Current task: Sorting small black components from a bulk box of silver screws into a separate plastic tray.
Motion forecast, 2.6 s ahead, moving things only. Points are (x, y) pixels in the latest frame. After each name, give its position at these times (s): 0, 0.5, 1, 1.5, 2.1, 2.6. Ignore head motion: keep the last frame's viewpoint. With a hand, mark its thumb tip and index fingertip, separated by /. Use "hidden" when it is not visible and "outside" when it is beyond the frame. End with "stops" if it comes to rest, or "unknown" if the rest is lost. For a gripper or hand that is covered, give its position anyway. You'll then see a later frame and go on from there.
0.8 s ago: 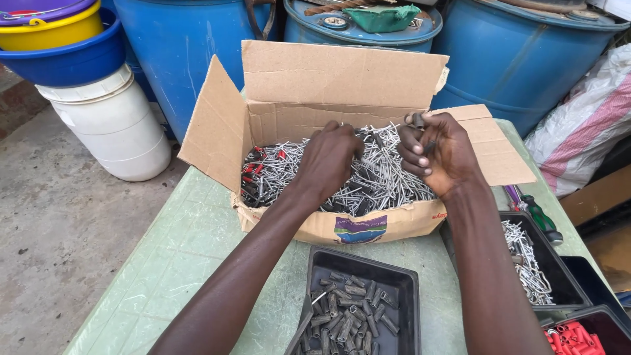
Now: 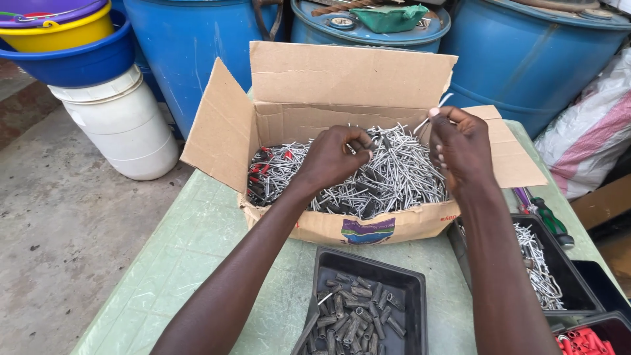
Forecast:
small black plastic sleeve: (373, 146) (377, 133) (361, 115) (368, 135) hidden hidden
handful of black plastic sleeves: hidden hidden (380, 168) (395, 168) (351, 265) hidden
left hand: (366, 155)/(371, 147) (373, 144)/(381, 136) (363, 127)/(366, 115) (382, 147)/(375, 136) (348, 108)/(354, 107) (349, 109)/(354, 113)
right hand: (426, 113)/(420, 119) (382, 129)/(378, 129) (364, 145)/(355, 140) (369, 133)/(371, 143) (347, 284)/(331, 277) (332, 292)/(336, 289)

